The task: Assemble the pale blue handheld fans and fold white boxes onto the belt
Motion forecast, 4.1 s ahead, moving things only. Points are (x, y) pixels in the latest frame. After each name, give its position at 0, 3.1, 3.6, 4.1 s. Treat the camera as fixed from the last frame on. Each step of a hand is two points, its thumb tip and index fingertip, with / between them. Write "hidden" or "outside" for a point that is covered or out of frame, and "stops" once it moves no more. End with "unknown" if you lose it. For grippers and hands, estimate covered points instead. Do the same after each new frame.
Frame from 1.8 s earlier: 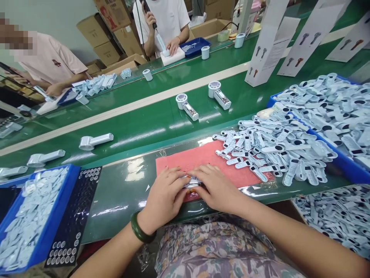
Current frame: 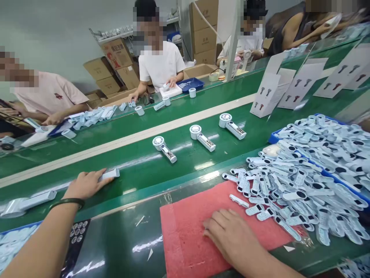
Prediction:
pale blue handheld fan: (164, 149) hidden hidden (210, 237)

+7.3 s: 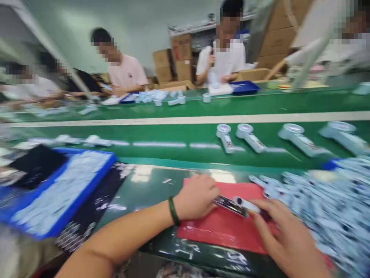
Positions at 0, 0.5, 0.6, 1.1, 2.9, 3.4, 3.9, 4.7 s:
pale blue handheld fan: (224, 203) (227, 192) (227, 191) (236, 207) hidden hidden hidden (116, 138)
pale blue handheld fan: (225, 137) (225, 137) (225, 137) (225, 137) (225, 137) (225, 137) (238, 192) (217, 193)
pale blue fan handle cover: (247, 205) (229, 197) (229, 197) (229, 207) hidden hidden hidden hidden
pale blue fan handle cover: hidden hidden hidden hidden hidden hidden (267, 191) (226, 196)
left hand: (219, 204)/(215, 195) (223, 197)/(226, 196) (223, 197)/(225, 197) (223, 214)/(229, 207) unknown
right hand: (256, 213)/(250, 206) (232, 201)/(230, 201) (233, 200)/(231, 201) (232, 216)/(225, 199) unknown

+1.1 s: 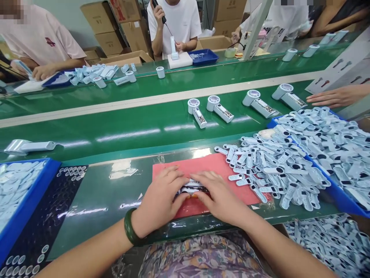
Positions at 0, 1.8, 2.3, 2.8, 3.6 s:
pale blue handheld fan: (187, 188) hidden hidden hidden outside
pale blue handheld fan: (197, 112) (197, 112) (197, 112) (198, 169) (176, 176)
pale blue fan handle cover: hidden hidden hidden (222, 159) (188, 175)

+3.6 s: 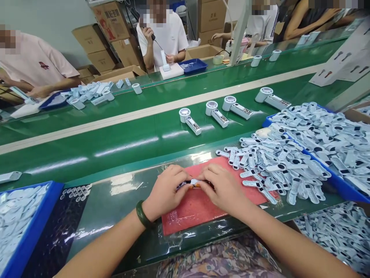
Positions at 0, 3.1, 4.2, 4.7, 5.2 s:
pale blue handheld fan: (185, 185) hidden hidden hidden outside
pale blue handheld fan: (190, 121) (162, 161) (183, 182) (190, 192) (193, 195)
pale blue fan handle cover: hidden (197, 163) (192, 180) (195, 190) (194, 192)
left hand: (191, 183)/(193, 182) (168, 167)/(177, 157) (189, 182)/(193, 180) (189, 194)/(194, 190) (190, 197)/(196, 191)
right hand: (200, 181)/(199, 183) (201, 168)/(196, 163) (196, 180)/(194, 184) (196, 193)/(189, 183) (196, 197)/(189, 185)

